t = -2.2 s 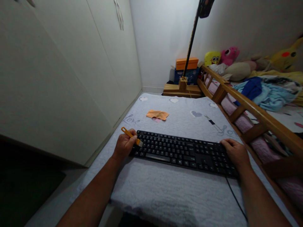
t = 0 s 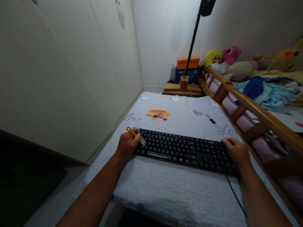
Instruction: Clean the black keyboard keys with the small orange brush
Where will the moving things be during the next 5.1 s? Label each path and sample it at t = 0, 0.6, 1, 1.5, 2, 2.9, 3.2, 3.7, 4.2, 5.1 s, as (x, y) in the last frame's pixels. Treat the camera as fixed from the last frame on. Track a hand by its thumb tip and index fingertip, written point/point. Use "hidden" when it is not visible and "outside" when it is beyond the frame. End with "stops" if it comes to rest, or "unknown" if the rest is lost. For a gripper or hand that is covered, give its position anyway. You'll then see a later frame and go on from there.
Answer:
small orange brush: (136, 136) (133, 132) (134, 135) (133, 142) (137, 141) (131, 141) (135, 142) (134, 142) (130, 142) (131, 144)
left hand: (139, 134)/(138, 138) (138, 131)/(138, 133) (138, 134)/(138, 137) (136, 140)/(137, 145) (141, 139)/(142, 143) (135, 137)/(135, 143) (138, 140)/(139, 145) (137, 139)/(138, 145) (134, 139)/(134, 145) (136, 142)/(135, 148)

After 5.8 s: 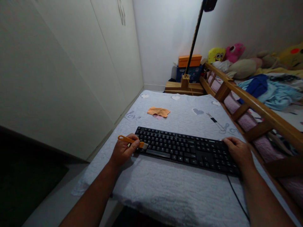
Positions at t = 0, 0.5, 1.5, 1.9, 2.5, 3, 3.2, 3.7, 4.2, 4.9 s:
small orange brush: (133, 142) (132, 141) (134, 144) (138, 145) (137, 142) (140, 145) (138, 144) (137, 144) (134, 140) (167, 187)
left hand: (138, 141)/(137, 145) (137, 140)/(137, 145) (138, 141)/(140, 145) (142, 143)/(141, 149) (143, 141)/(143, 144) (145, 144)/(145, 148) (144, 143)/(144, 147) (142, 143)/(142, 147) (139, 140)/(140, 139) (168, 182)/(174, 179)
right hand: (224, 140)/(223, 142) (224, 140)/(223, 142) (224, 139)/(223, 142) (224, 139)/(223, 142) (224, 140)/(223, 142) (224, 140)/(223, 142) (224, 140)/(223, 142) (224, 139)/(223, 143) (232, 137)/(232, 137) (199, 170)/(191, 166)

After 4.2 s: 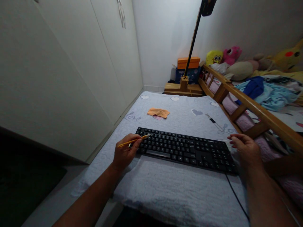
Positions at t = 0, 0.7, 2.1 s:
small orange brush: (135, 140) (168, 185) (169, 144)
left hand: (139, 140)/(141, 140) (169, 181)/(174, 177) (143, 128)/(143, 126)
right hand: (230, 137)/(230, 137) (199, 169)/(191, 165) (164, 145)/(162, 146)

